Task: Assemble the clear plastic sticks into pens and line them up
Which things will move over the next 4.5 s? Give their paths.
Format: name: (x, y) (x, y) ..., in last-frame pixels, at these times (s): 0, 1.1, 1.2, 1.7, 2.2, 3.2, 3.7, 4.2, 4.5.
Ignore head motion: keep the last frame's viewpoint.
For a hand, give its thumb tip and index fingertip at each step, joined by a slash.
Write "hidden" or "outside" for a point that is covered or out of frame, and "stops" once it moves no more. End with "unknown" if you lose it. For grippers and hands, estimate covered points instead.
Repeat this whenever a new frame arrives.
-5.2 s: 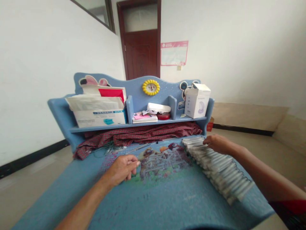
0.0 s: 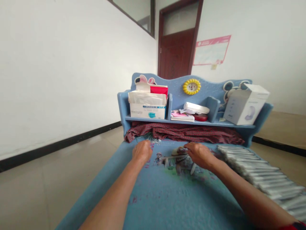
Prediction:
clear plastic pen barrel: (193, 169) (193, 169) (193, 169) (193, 169) (199, 168) (189, 158) (192, 159) (193, 157) (180, 144)
thin pen refill: (180, 155) (189, 155) (189, 153) (208, 142) (210, 143) (209, 142) (209, 146) (200, 151) hidden
left hand: (148, 147)/(150, 149) (176, 163)/(180, 163) (177, 161)/(181, 160) (200, 172)/(198, 167) (191, 173)/(197, 171) (184, 165)/(189, 164) (189, 165)/(189, 167) (191, 163)/(190, 166) (184, 145)/(183, 145)
right hand: (188, 152)/(186, 151) (197, 166)/(201, 167) (195, 161)/(201, 165) (207, 139)/(208, 142) (210, 138)/(211, 142) (210, 139)/(209, 141) (211, 141)/(210, 144) (204, 146)/(202, 148) (198, 149)/(194, 148)

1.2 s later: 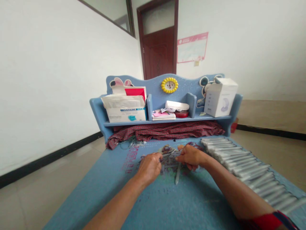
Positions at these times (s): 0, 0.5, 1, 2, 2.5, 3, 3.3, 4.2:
clear plastic pen barrel: (178, 173) (178, 173) (180, 166) (170, 158) (172, 159) (171, 157) (156, 147) (140, 141)
thin pen refill: (171, 153) (187, 140) (190, 140) (187, 140) (186, 144) (177, 151) hidden hidden
left hand: (159, 163)/(163, 162) (179, 171)/(179, 165) (172, 173)/(178, 170) (164, 166)/(170, 164) (168, 166)/(169, 168) (169, 164)/(168, 167) (160, 147)/(160, 147) (144, 142)/(143, 143)
right hand: (176, 160)/(182, 163) (186, 137)/(187, 140) (190, 135)/(191, 139) (187, 137)/(187, 139) (187, 139)/(187, 142) (180, 145)/(179, 147) (175, 148)/(174, 147) (161, 157)/(160, 159)

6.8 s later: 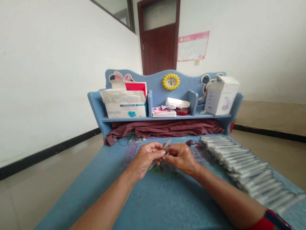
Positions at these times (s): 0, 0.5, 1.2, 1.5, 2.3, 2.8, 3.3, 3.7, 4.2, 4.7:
clear plastic pen barrel: (164, 148) (164, 146) (167, 149) (167, 150) (166, 160) (167, 161) (169, 160) (168, 157) stops
small black pen tip: (167, 153) (172, 144) hidden hidden hidden hidden hidden hidden hidden hidden
left hand: (166, 152)/(164, 150) (163, 151)/(162, 149) (164, 155)/(164, 153) (164, 155)/(164, 154) (163, 165)/(162, 165) (164, 165)/(163, 165) (164, 165)/(164, 165) (163, 162)/(164, 163) stops
right hand: (163, 158)/(162, 159) (174, 146)/(173, 144) (175, 145)/(174, 143) (174, 147)/(173, 146) (173, 159)/(177, 163) (173, 158)/(177, 163) (172, 154)/(179, 162) (172, 149)/(177, 160) (173, 153)/(179, 161) (172, 152)/(179, 161)

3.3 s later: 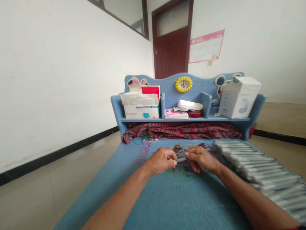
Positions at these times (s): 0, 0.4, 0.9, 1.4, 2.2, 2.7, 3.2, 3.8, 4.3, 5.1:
clear plastic pen barrel: (181, 160) (180, 156) (180, 156) (180, 155) (181, 153) (182, 153) (181, 154) (179, 152) (182, 145) (181, 151)
left hand: (177, 164)/(176, 164) (175, 160)/(176, 162) (175, 160)/(176, 162) (176, 159)/(177, 161) (177, 156)/(175, 161) (178, 156)/(175, 159) (176, 157)/(174, 160) (175, 155)/(173, 156) (155, 150)/(154, 151) (166, 160)/(164, 163)
right hand: (184, 154)/(191, 163) (184, 149)/(189, 161) (185, 153)/(191, 162) (184, 152)/(191, 161) (184, 148)/(190, 159) (185, 147)/(190, 157) (184, 148)/(189, 159) (183, 151)/(182, 152) (190, 147)/(188, 152) (188, 152)/(189, 158)

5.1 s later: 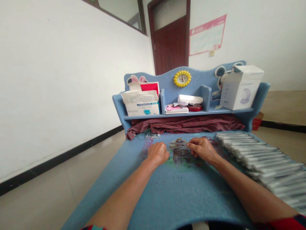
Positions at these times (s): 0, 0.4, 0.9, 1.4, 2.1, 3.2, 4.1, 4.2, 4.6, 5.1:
clear plastic pen barrel: (181, 144) (179, 140) (174, 143) (171, 148) (169, 148) (172, 149) (193, 138) (193, 135) (198, 123) (238, 138)
left hand: (167, 153)/(165, 156) (160, 138)/(158, 142) (160, 137)/(160, 139) (160, 138)/(160, 139) (161, 133)/(160, 139) (164, 138)/(164, 143) (163, 141)/(162, 147) stops
right hand: (188, 145)/(189, 150) (187, 142)/(189, 148) (184, 145)/(184, 152) (178, 156)/(181, 159) (178, 157)/(179, 158) (179, 156)/(181, 158) (197, 141)/(201, 144) (196, 140)/(198, 144) (203, 130)/(201, 129) (258, 142)/(252, 142)

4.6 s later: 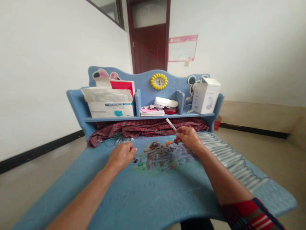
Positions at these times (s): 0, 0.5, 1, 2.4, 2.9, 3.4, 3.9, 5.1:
clear plastic pen barrel: (173, 127) (205, 140) hidden hidden hidden hidden hidden hidden
clear plastic pen barrel: hidden hidden hidden hidden (131, 141) (122, 134) (132, 140) (144, 151)
left hand: (137, 148)/(134, 153) (138, 150)/(135, 155) (137, 151)/(134, 155) (141, 160)/(142, 162) (123, 149)/(124, 151) (121, 141)/(119, 142) (129, 148)/(130, 141) (141, 156)/(143, 149)
right hand: (178, 134)/(175, 134) (219, 142)/(215, 143) (219, 141)/(214, 141) unknown

